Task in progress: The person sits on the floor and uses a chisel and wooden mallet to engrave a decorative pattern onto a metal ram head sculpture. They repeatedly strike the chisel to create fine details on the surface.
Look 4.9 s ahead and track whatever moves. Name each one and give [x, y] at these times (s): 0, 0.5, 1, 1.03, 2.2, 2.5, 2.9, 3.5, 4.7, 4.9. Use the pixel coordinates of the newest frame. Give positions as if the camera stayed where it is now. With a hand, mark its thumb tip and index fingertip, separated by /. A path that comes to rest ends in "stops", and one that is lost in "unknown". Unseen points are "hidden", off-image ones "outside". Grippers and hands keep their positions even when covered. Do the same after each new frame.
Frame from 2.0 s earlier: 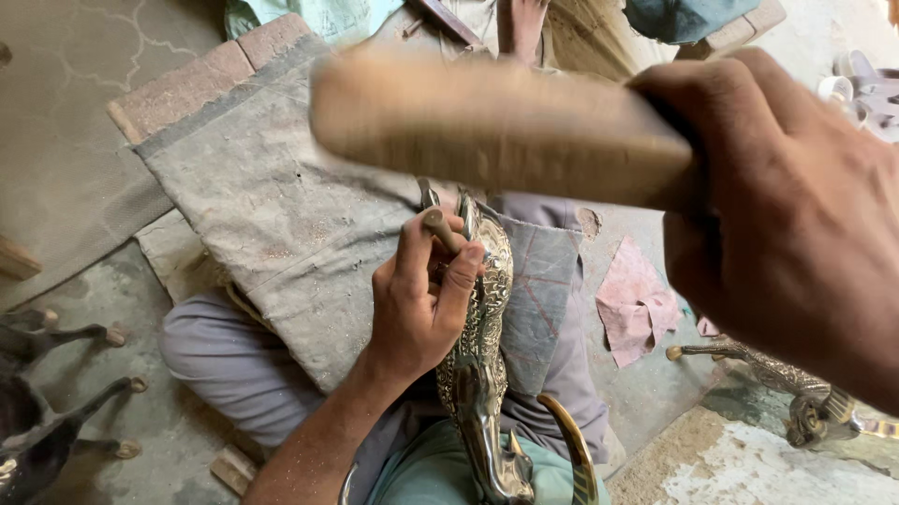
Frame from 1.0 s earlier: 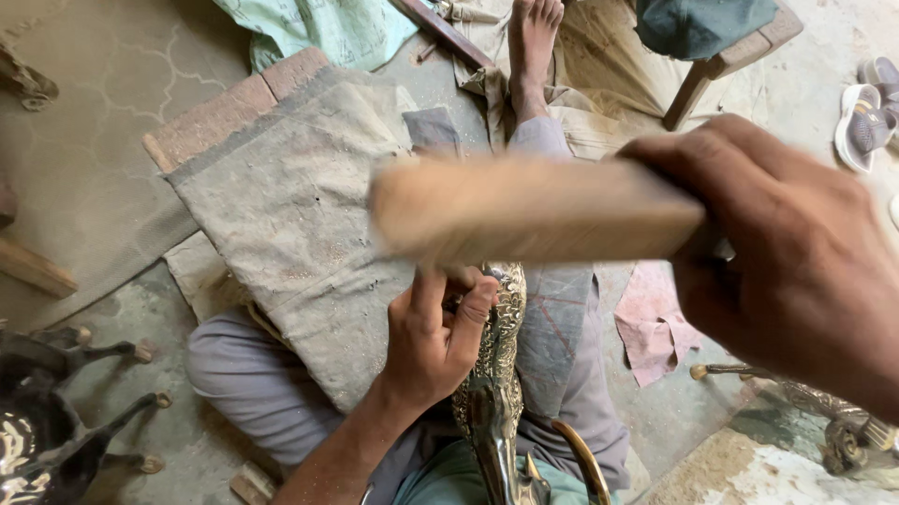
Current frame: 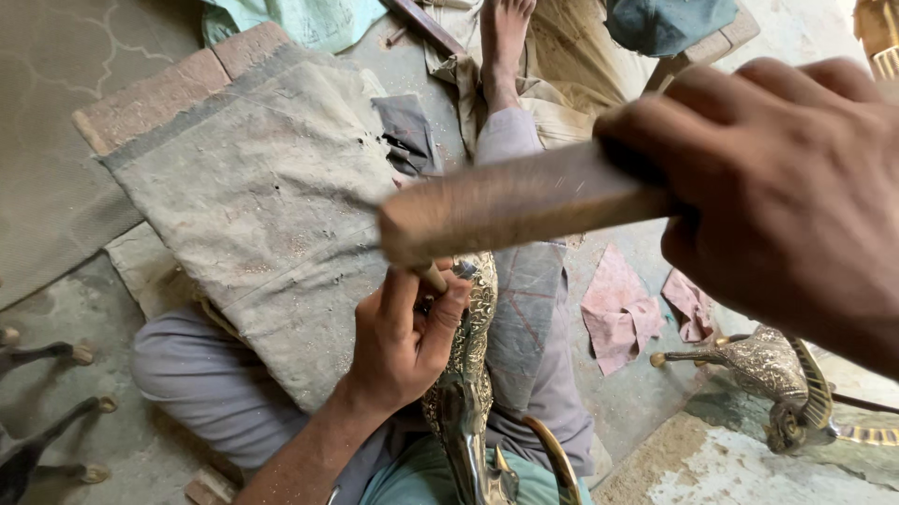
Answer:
flat wooden mallet: [618, 180] [618, 192] [635, 261] [641, 259] [561, 282] [573, 281] [603, 173] [573, 138] [642, 197] [635, 187]
small metal chisel: [437, 279] [438, 287] [381, 277] [363, 283] [391, 308] [465, 251] [435, 260] [439, 244] [449, 254] [448, 252]
left hand: [461, 286]/[449, 271] [465, 290]/[446, 282] [415, 290]/[405, 275] [390, 295]/[378, 280] [419, 314]/[391, 278] [490, 260]/[467, 229] [460, 266]/[443, 257] [460, 254]/[447, 243] [470, 259]/[452, 241] [472, 259]/[453, 251]
right hand: [666, 180]/[623, 122] [663, 192]/[627, 161] [680, 256]/[648, 200] [664, 260]/[644, 206] [532, 317]/[534, 293] [539, 318]/[540, 296] [613, 221]/[622, 164] [633, 157]/[606, 130] [676, 197]/[661, 157] [655, 189]/[655, 158]

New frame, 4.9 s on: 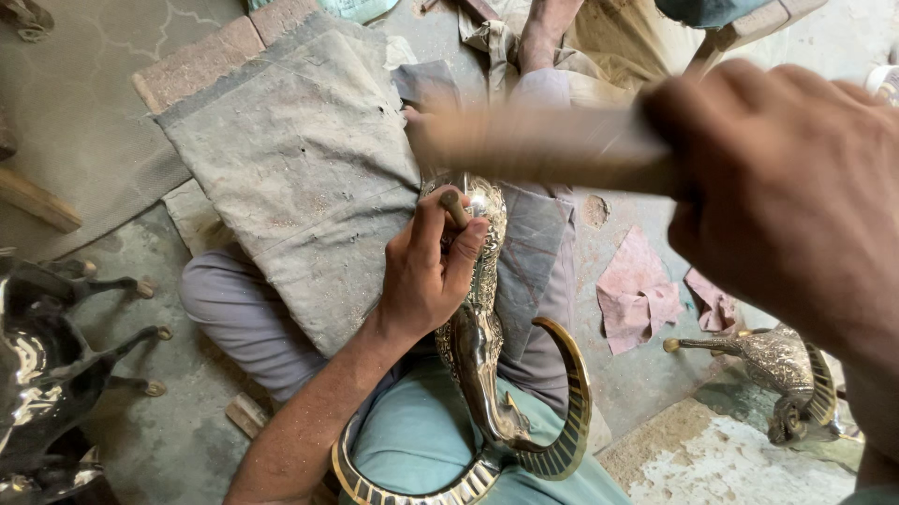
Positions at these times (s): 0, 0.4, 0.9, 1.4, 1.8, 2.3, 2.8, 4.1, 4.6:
flat wooden mallet: [646, 151] [619, 145] [659, 184] [622, 166] [626, 162] [666, 199] [650, 202] [643, 279] [666, 257]
small metal chisel: [458, 213] [457, 219] [459, 229] [464, 230] [466, 235] [460, 247] [457, 255] [512, 261] [503, 256]
left hand: [481, 222]/[464, 212] [478, 227]/[464, 215] [480, 231]/[468, 209] [482, 237]/[471, 211] [482, 242]/[471, 219] [484, 247]/[473, 225] [484, 251]/[472, 222] [514, 286]/[523, 253] [505, 283]/[515, 250]
right hand: [669, 154]/[667, 120] [681, 179]/[666, 130] [676, 192]/[661, 137] [677, 185]/[657, 140] [675, 185]/[653, 148] [663, 192]/[659, 163] [653, 208]/[653, 184] [634, 297]/[655, 264] [648, 293]/[655, 257]

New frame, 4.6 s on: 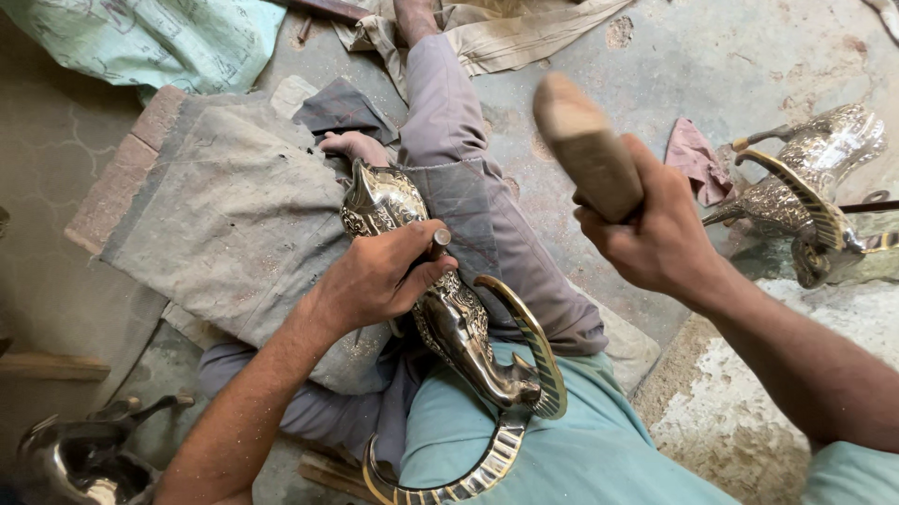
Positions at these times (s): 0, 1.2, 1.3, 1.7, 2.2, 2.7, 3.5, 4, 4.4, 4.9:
flat wooden mallet: [601, 168] [586, 197] [592, 178] [595, 181] [576, 200] [601, 207] [572, 206] [633, 168] [598, 201] [606, 193]
left hand: [450, 269]/[444, 236] [446, 270]/[440, 242] [445, 272]/[437, 244] [445, 269]/[437, 237] [441, 270]/[438, 238] [435, 266]/[435, 236] [434, 265]/[427, 241] [437, 268]/[428, 243] [435, 269]/[428, 237] [429, 267]/[397, 219]
right hand: [601, 211]/[590, 174] [596, 206]/[586, 173] [595, 210]/[587, 169] [591, 206]/[598, 174] [589, 204]/[595, 190] [596, 212]/[593, 176] [591, 200]/[585, 182] [577, 207]/[590, 172] [582, 188]/[585, 163] [600, 198]/[590, 163]

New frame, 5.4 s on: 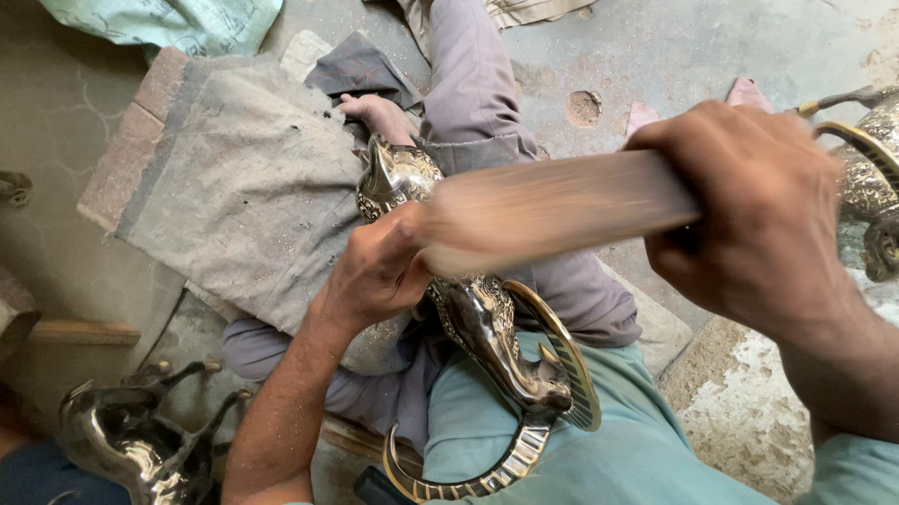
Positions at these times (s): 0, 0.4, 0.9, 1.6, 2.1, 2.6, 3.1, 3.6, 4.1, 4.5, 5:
flat wooden mallet: [632, 194] [641, 173] [623, 182] [549, 35] [464, 5] [483, 12] [501, 19] [448, 10] outside [466, 24] outside
small metal chisel: hidden [425, 229] [294, 210] [353, 159] [355, 143] [329, 171] [312, 172] [348, 185] [342, 189] [354, 194] [350, 195]
left hand: [455, 254]/[438, 207] [444, 242]/[434, 209] [331, 204]/[302, 190] [384, 168]/[339, 139] [387, 169]/[336, 134] [360, 189]/[331, 170] [368, 190]/[331, 168] [385, 193]/[327, 165] [377, 199]/[337, 184] [389, 206]/[332, 173] [382, 206]/[335, 178]
right hand: [634, 192]/[636, 152] [660, 197]/[673, 137] [615, 201]/[623, 152] [562, 106]/outside [467, 4]/outside [540, 20]/[520, 32] [589, 10]/[572, 31] outside outside [486, 5]/outside outside

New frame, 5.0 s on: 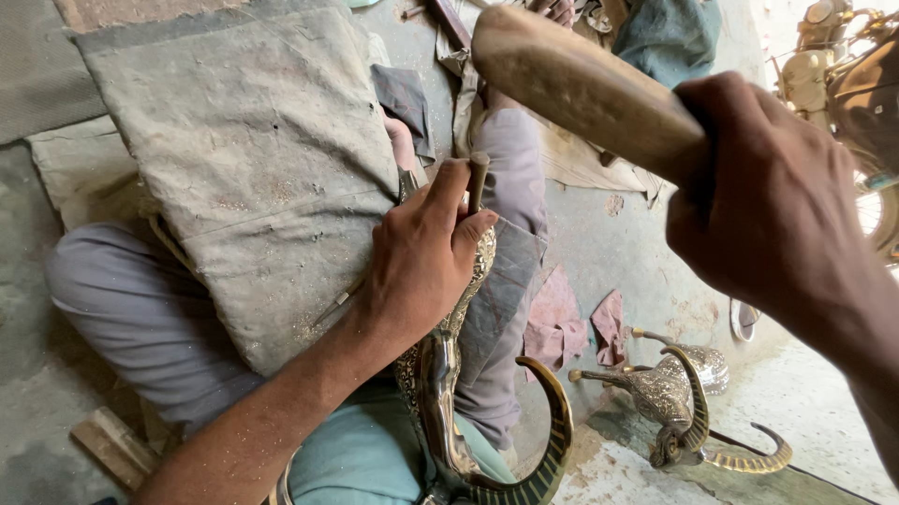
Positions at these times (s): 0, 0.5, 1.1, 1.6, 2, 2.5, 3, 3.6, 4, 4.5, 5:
flat wooden mallet: [660, 129] [684, 131] [689, 162] [695, 148] [669, 171] [677, 158] [681, 192] [669, 199] [664, 200] [681, 230] [655, 239]
small metal chisel: [475, 189] [481, 192] [483, 198] [485, 205] [481, 210] [480, 215] [484, 228] [481, 234] [480, 239] [461, 270] [441, 284]
left hand: [496, 216]/[476, 169] [502, 217]/[479, 176] [502, 225]/[478, 188] [505, 229]/[481, 193] [503, 233]/[482, 199] [502, 233]/[477, 207] [500, 245]/[489, 196] [503, 245]/[474, 234] [501, 254]/[481, 227] [495, 267]/[487, 235] [472, 283]/[464, 248]
right hand: [707, 175]/[699, 130] [718, 157]/[711, 105] [717, 172]/[703, 129] [722, 183]/[709, 134] [707, 187]/[698, 156] [706, 182]/[708, 138] [712, 203]/[700, 154] [693, 215]/[695, 169] [695, 226]/[691, 169] [697, 243]/[693, 192] [662, 242]/[660, 210]

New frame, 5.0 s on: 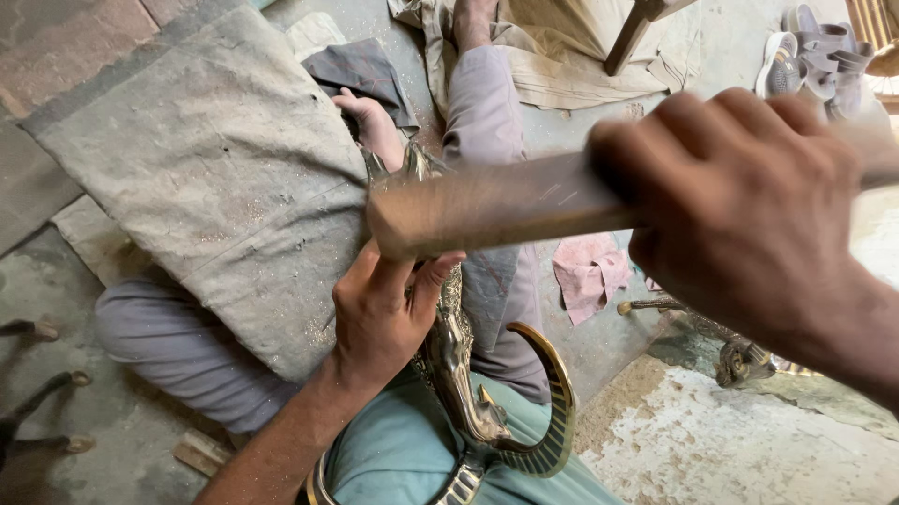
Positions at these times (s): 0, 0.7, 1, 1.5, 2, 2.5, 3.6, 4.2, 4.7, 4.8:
flat wooden mallet: [625, 182] [524, 228] [611, 209] [532, 236] [531, 242] [522, 264] [575, 266] [511, 299] [524, 284] [549, 271]
small metal chisel: [413, 278] [402, 289] [397, 294] hidden hidden hidden hidden hidden hidden hidden
left hand: [447, 268]/[428, 236] [439, 270]/[423, 254] [437, 275]/[421, 262] [423, 282]/[413, 265] [415, 294]/[415, 269] [411, 305]/[412, 285] [415, 317]/[421, 296] [420, 323]/[428, 303] stops
right hand: [638, 182]/[620, 149] [571, 205]/[565, 179] [554, 204]/[567, 176] [548, 215]/[563, 185] [555, 220]/[561, 191] [543, 241]/[552, 206] [535, 271]/[541, 236] [526, 266]/[535, 235] [532, 280]/[550, 238] [525, 268]/[554, 234]

